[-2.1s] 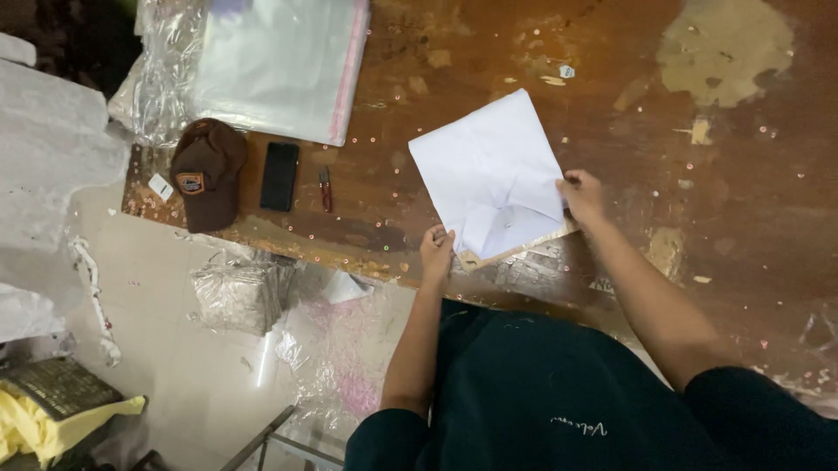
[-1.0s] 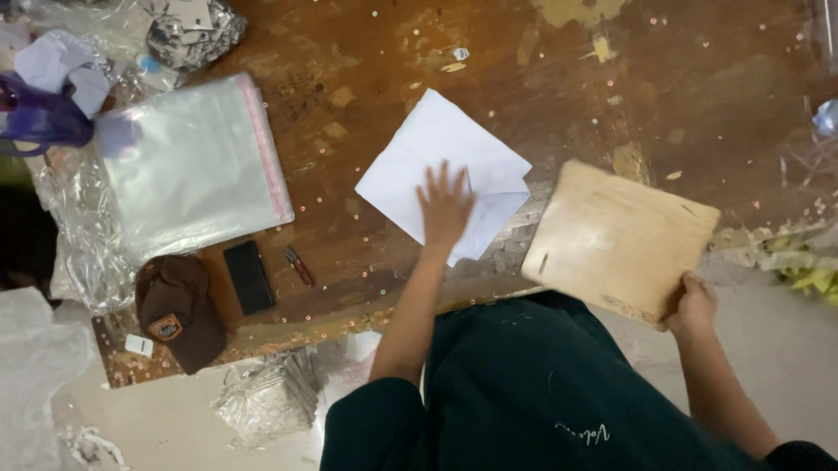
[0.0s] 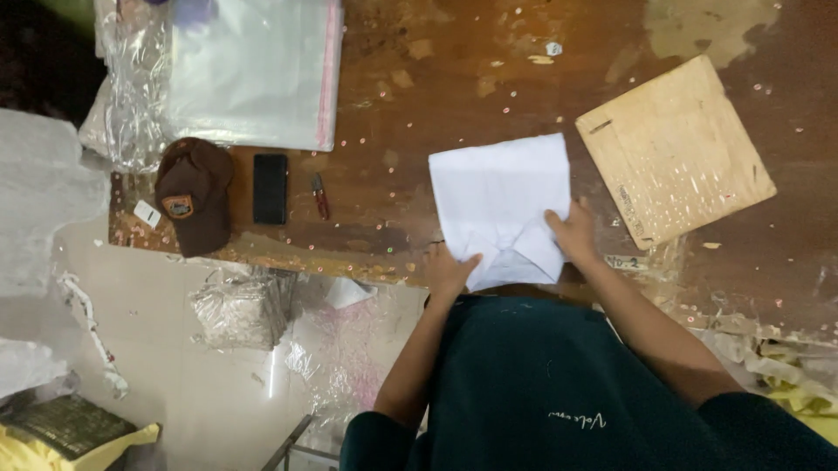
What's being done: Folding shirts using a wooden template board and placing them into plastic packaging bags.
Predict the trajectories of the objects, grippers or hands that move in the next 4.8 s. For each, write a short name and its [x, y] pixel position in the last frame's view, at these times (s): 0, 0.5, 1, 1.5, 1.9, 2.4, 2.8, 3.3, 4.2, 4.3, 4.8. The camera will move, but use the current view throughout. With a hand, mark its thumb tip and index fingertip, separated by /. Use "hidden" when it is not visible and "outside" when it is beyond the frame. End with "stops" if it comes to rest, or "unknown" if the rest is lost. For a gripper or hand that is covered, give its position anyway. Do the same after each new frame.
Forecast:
white collared shirt: [501, 209] [496, 183] [492, 189] [492, 186] [545, 206] [611, 246] [613, 265] [570, 261] [533, 184] stops
clear plastic packaging bag: hidden hidden [236, 48] [237, 55] [398, 152] [465, 171] [479, 166] [496, 159] [533, 183] stops
left hand: [484, 258]/[449, 247] [500, 227]/[498, 202] [311, 114]/[310, 110] [284, 106]/[287, 103] [429, 212]/[427, 212] [478, 249]/[472, 241] [532, 236]/[539, 210] [527, 229]/[545, 226] [551, 262]/[549, 228] [527, 243]/[521, 215] [513, 231]/[503, 227]
right hand: [546, 214]/[557, 200] [476, 181]/[497, 188] [485, 186]/[496, 199] [482, 184]/[492, 199] [537, 210]/[546, 227] [605, 259]/[614, 273] [616, 291]/[620, 290] [569, 272]/[568, 267] [541, 228]/[547, 207] [515, 247]/[513, 219] [555, 231]/[580, 208]

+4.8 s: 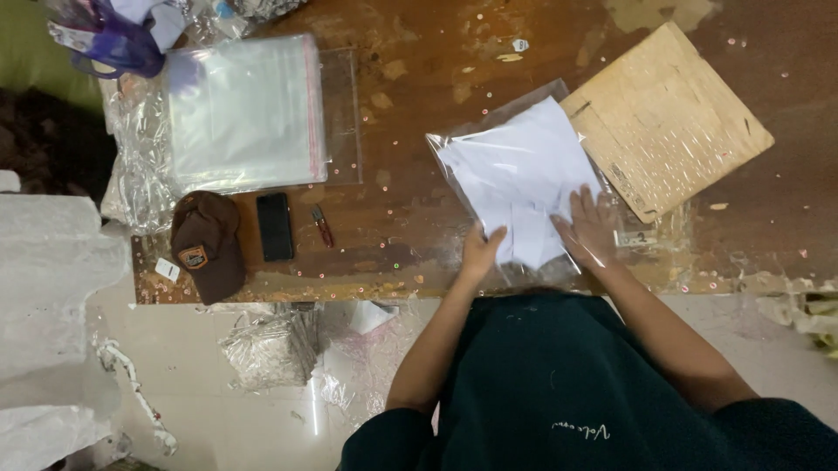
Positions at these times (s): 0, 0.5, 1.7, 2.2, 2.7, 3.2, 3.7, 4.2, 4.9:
white collared shirt: [521, 181] [521, 169] [492, 153] [489, 151] [488, 148] [488, 151] [491, 164] stops
clear plastic packaging bag: [522, 181] [524, 166] [497, 167] [493, 163] stops
left hand: [507, 228]/[498, 226] [541, 240]/[529, 220] [476, 266]/[473, 253] [457, 250]/[464, 249] [437, 243]/[441, 244] [447, 267]/[452, 262] [439, 230]/[436, 235] [508, 245]/[503, 217] [466, 249]/[452, 221]
right hand: [551, 221]/[573, 194] [539, 246]/[542, 254] [483, 273]/[480, 269] [494, 281]/[498, 278] [738, 224]/[779, 206] [572, 240]/[562, 231] [570, 210]/[572, 213] [510, 248]/[498, 215] [532, 236]/[550, 199]

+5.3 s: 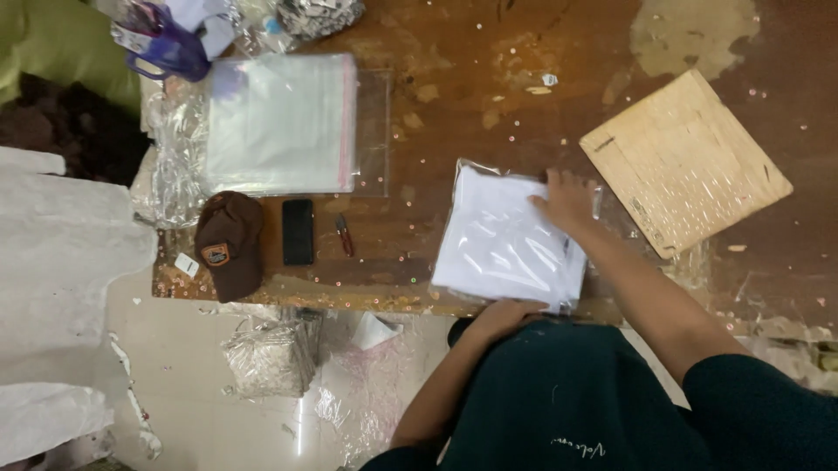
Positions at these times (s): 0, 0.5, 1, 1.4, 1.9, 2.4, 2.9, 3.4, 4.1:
white collared shirt: [512, 235] outside hidden hidden hidden hidden hidden hidden hidden
clear plastic packaging bag: [513, 235] outside hidden hidden hidden hidden hidden hidden hidden
left hand: [543, 315]/[549, 304] [526, 299]/[528, 285] [525, 289]/[531, 255] [524, 299]/[533, 263] [535, 374]/[570, 358] outside outside outside outside
right hand: [533, 198]/[550, 173] [634, 43]/[633, 37] [541, 270]/[534, 248] [537, 282]/[536, 256] [524, 360]/[542, 344] outside outside outside outside

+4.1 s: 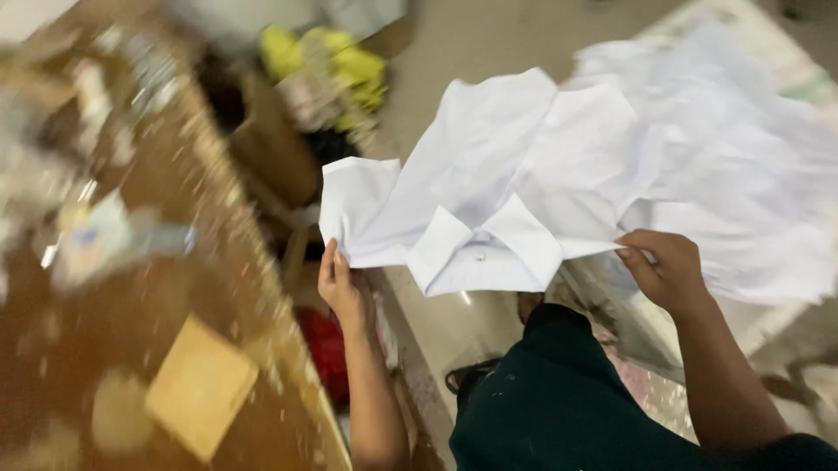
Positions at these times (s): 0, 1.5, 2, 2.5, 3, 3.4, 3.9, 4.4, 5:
wooden template board: [200, 386] [200, 386] [200, 386] [200, 386] [200, 386] [162, 407] [156, 358] [210, 439] outside
white collared shirt: [491, 183] [273, 437] [274, 425] outside [256, 470] outside outside outside outside
left hand: [338, 255]/[332, 241] outside outside outside outside outside outside outside outside
right hand: [622, 247]/[614, 246] outside [216, 430]/[209, 404] outside [196, 434]/[184, 429] [151, 412]/[141, 381] [141, 372]/[130, 342] unknown

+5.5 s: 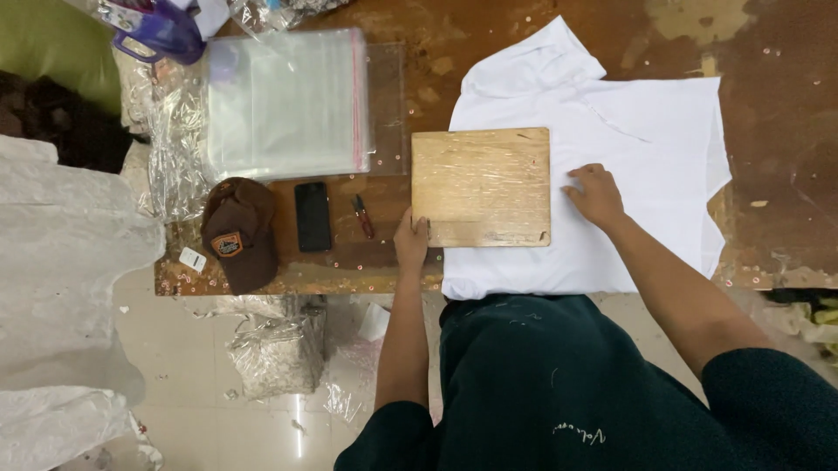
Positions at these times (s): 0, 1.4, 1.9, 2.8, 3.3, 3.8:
wooden template board: [481, 187] [488, 182] [490, 179] [465, 165] stops
white collared shirt: [583, 181] [583, 181] [583, 181] [586, 185] [602, 190] [610, 165]
left hand: [423, 219]/[412, 208] [429, 230]/[418, 217] [432, 230]/[417, 219] [479, 299]/[467, 286] [493, 236]/[503, 237] [529, 233]/[532, 216]
right hand: [567, 190]/[570, 175] [765, 372]/[787, 355] [624, 331]/[624, 333] [673, 288]/[639, 280] [699, 264]/[702, 251] [592, 249]/[603, 224]

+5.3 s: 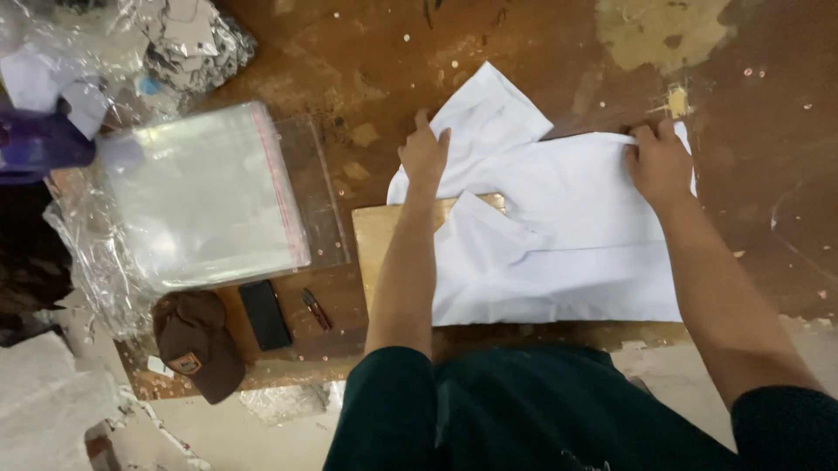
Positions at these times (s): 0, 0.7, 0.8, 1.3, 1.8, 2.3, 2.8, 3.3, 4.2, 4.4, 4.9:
wooden template board: [393, 255] [393, 255] [393, 255] [393, 255] [393, 255] [393, 255] [393, 255] [393, 255] [430, 246] [519, 332] [517, 325]
white collared shirt: [543, 222] [549, 307] [547, 301] [533, 288] [541, 276] [545, 266] [540, 265] [441, 311] [447, 283] [469, 272] [479, 261]
left hand: [449, 134]/[425, 122] [431, 312]/[427, 311] [435, 315]/[430, 314] [475, 306]/[464, 281] [481, 296]/[470, 270] [641, 342]/[649, 312] [655, 336]/[669, 318] [423, 350]/[430, 334] [388, 334]/[376, 328] [415, 356]/[416, 349] [443, 316]/[434, 309]
right hand: [637, 152]/[638, 139] [672, 279]/[667, 275] [670, 287]/[664, 280] [600, 251]/[621, 222] [608, 234]/[633, 209] [681, 212]/[695, 195] [669, 208]/[668, 194] [393, 257]/[389, 240] [492, 251]/[500, 214] [552, 224]/[546, 222] [554, 269]/[563, 259]

